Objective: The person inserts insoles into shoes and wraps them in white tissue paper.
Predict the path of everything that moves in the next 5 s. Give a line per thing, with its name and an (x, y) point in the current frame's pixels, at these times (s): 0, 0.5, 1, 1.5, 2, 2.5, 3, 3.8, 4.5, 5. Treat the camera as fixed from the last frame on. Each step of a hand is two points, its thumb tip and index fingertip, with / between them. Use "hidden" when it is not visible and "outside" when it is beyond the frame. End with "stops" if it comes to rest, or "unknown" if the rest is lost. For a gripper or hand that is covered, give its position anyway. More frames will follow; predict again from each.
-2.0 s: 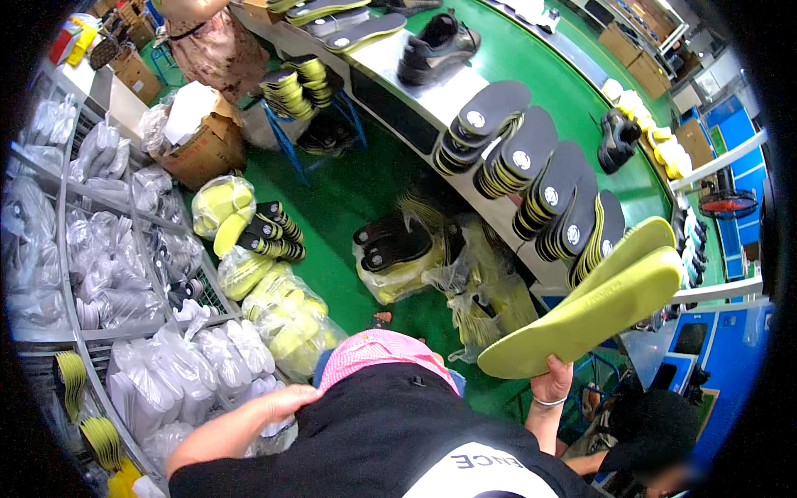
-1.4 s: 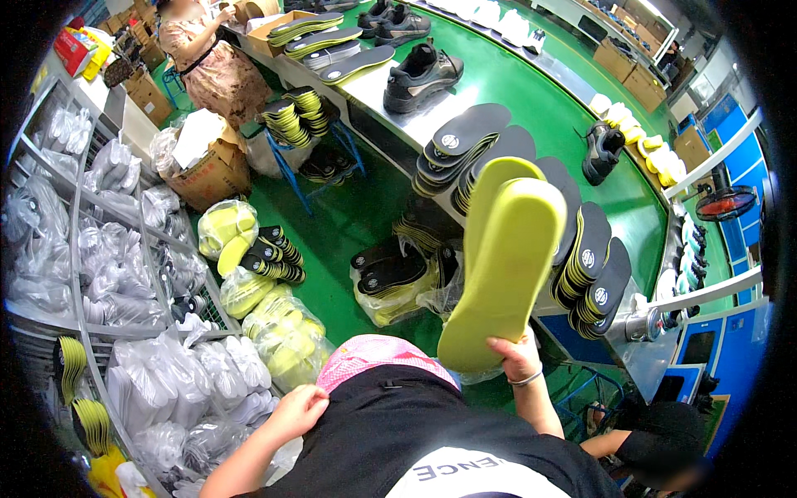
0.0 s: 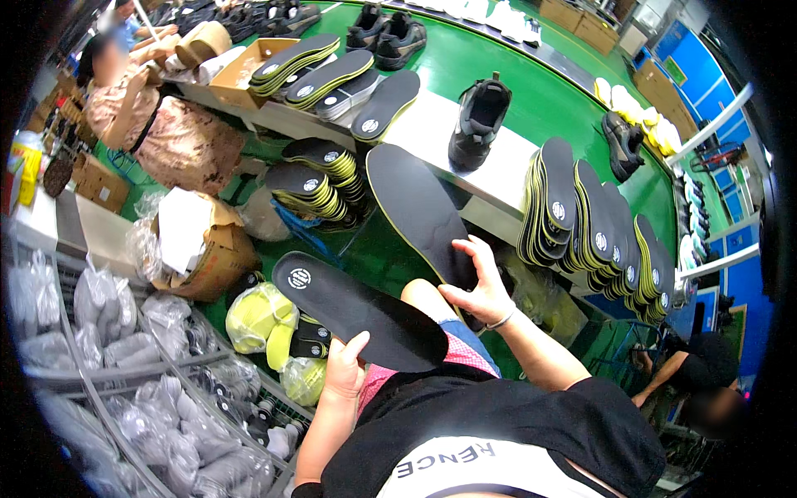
black insole with yellow-green underside: (426, 224) (478, 119) (497, 90) (468, 85) (488, 86) (491, 87) (488, 78) (500, 123) (498, 130) (494, 124)
black insole with yellow-green underside: (359, 314) (362, 153) (388, 106) stops
left hand: (368, 337)/(360, 309) (351, 173)/(353, 151) (382, 96)/(381, 80) (459, 86)/(464, 88) (481, 96)/(487, 97) (482, 99)/(487, 100) (486, 78)/(487, 80) (507, 99)/(505, 97) (491, 95)/(491, 98) (503, 97)/(502, 97)
right hand: (445, 293)/(456, 244) (477, 181)/(498, 151) (488, 135)/(518, 112) (477, 121)/(501, 99) (508, 91)/(513, 82) (511, 93)/(515, 80) (483, 109)/(509, 95) (514, 139)/(521, 148) (501, 159)/(523, 155) (500, 136)/(507, 141)

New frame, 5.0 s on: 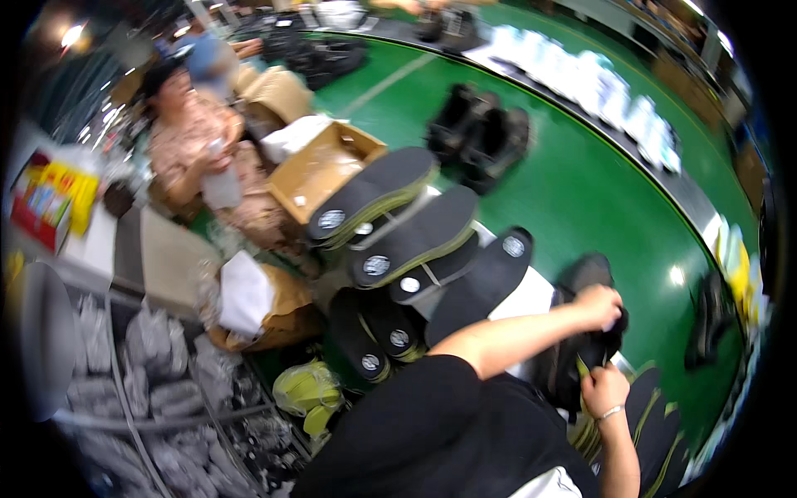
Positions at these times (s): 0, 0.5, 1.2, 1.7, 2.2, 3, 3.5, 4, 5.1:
black insole with yellow-green underside: (479, 289) (479, 289) (479, 289) (479, 289) (479, 289) (470, 289) (470, 285) (539, 212) (560, 314)
brown and black sneaker: (575, 330) (582, 324) (584, 332) (579, 335) (574, 335) (573, 333) (571, 331) (549, 289) (549, 289)
brown and black sneaker: (707, 319) (707, 319) (707, 319) (707, 319) (707, 319) (707, 319) (707, 319) (707, 319) (708, 299)
left hand: (618, 314)/(617, 306) (617, 308)/(617, 303) (617, 309)/(618, 304) (617, 316)/(617, 308) (610, 319)/(612, 310) (440, 327)/(423, 292) (431, 299)/(429, 292) (478, 276)/(489, 255) (569, 355)/(569, 347)
right hand: (588, 377)/(593, 382) (578, 362)/(580, 359) (565, 390)/(573, 381) (576, 362)/(577, 347) (569, 347)/(571, 340) (584, 386)/(591, 373) (586, 387)/(591, 373) (614, 348)/(650, 326) (683, 337)/(690, 336)

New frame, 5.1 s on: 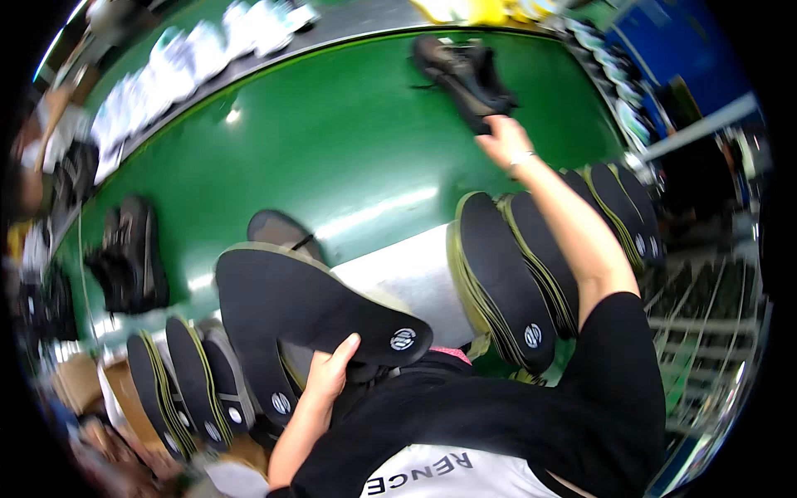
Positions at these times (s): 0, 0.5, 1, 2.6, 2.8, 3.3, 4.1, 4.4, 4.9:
black insole with yellow-green underside: (318, 305) (322, 331) (310, 316) (519, 333) (522, 363) (471, 336) (452, 296) (449, 300) (445, 305)
brown and black sneaker: (464, 82) (459, 78) (378, 211) (394, 332) (388, 313) (384, 317) (389, 308) (391, 301) (394, 302)
left hand: (358, 338)/(358, 318) (376, 346)/(375, 324) (362, 340)/(359, 321) (450, 324)/(423, 275) (434, 281)/(428, 262) (428, 267)/(421, 255) stops
right hand: (480, 136)/(489, 124) (511, 119)/(508, 105) (433, 266)/(443, 243) (528, 354)/(513, 354) (528, 377)/(525, 383) (436, 328)/(448, 311) (447, 320)/(456, 315) (448, 319)/(456, 307) (447, 316)/(450, 314)

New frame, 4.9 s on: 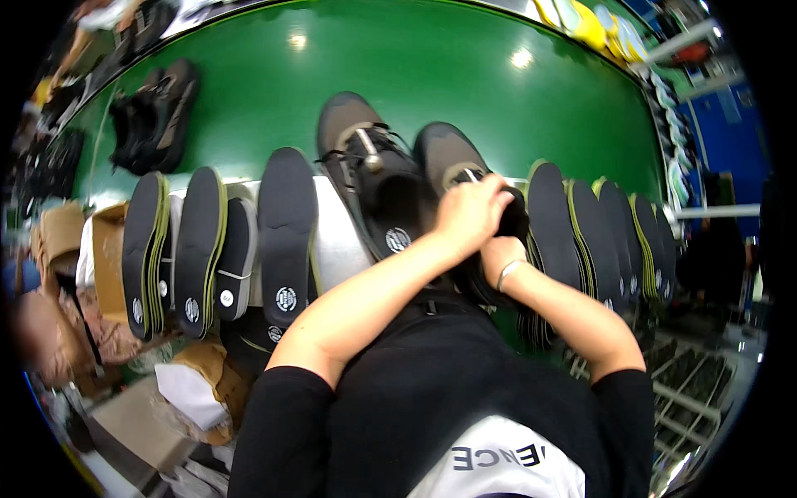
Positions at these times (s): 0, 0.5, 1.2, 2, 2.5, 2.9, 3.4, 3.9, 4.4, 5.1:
right hand: (488, 261)/(488, 262) (497, 315)/(501, 296) (465, 212)/(459, 198) (480, 259)/(471, 251) (492, 270)/(487, 260) (510, 309)/(505, 272) (501, 299)/(504, 277) (495, 260)/(505, 229) (502, 236)/(506, 238) (497, 258)/(501, 245)

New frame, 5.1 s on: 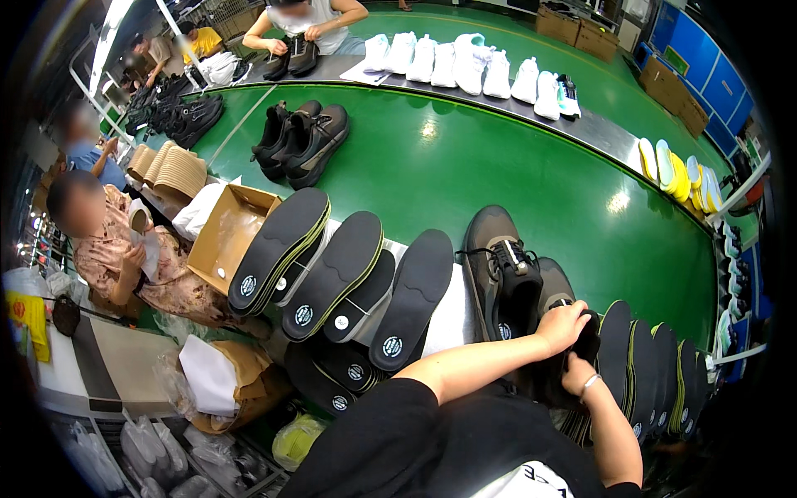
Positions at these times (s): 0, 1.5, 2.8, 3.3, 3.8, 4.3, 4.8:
left hand: (587, 316)/(583, 309) (576, 299)/(569, 312) (574, 318)/(576, 290) (567, 316)/(568, 295) (559, 296)/(558, 274) (560, 293)/(556, 272) (524, 289)/(526, 256)
right hand: (562, 372)/(568, 364) (541, 408)/(550, 406) (579, 329)/(598, 306) (577, 314)/(580, 307) (580, 299)/(571, 296) stops

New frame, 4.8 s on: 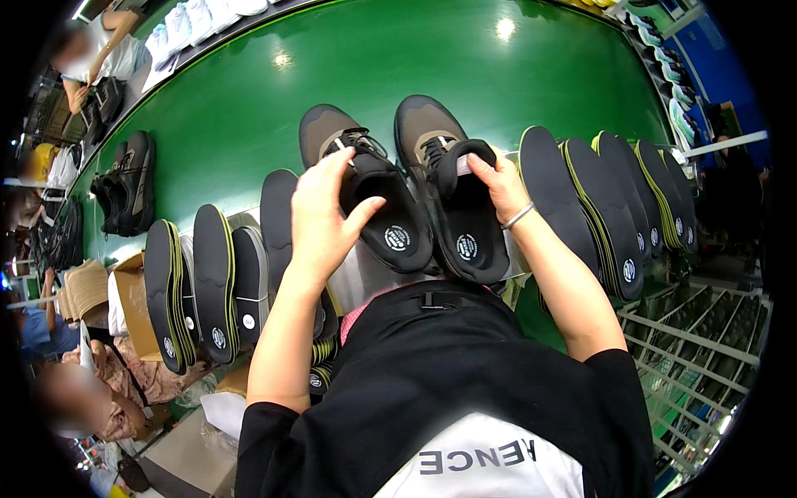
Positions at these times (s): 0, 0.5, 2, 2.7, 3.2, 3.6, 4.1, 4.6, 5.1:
brown and black sneaker: (367, 187) (369, 187) (358, 182) (309, 133) (243, 107) stops
brown and black sneaker: (451, 187) (451, 188) (455, 185) (378, 103) (302, 60) stops
left hand: (374, 190)/(351, 153) (346, 142)/(350, 150) (451, 228)/(405, 186) (344, 106)/(337, 105) (664, 348)/(678, 310) (656, 456)/(671, 438) (626, 469)/(644, 454) (598, 452)/(624, 431) (320, 289)/(294, 263)
right hand: (471, 156)/(464, 153) (472, 157)/(467, 152) (478, 157)/(473, 153) (489, 234)/(497, 215) (487, 257)/(487, 233) (494, 278)/(490, 256) (495, 294)/(491, 276) (496, 301)/(492, 288) (443, 244)/(445, 242)

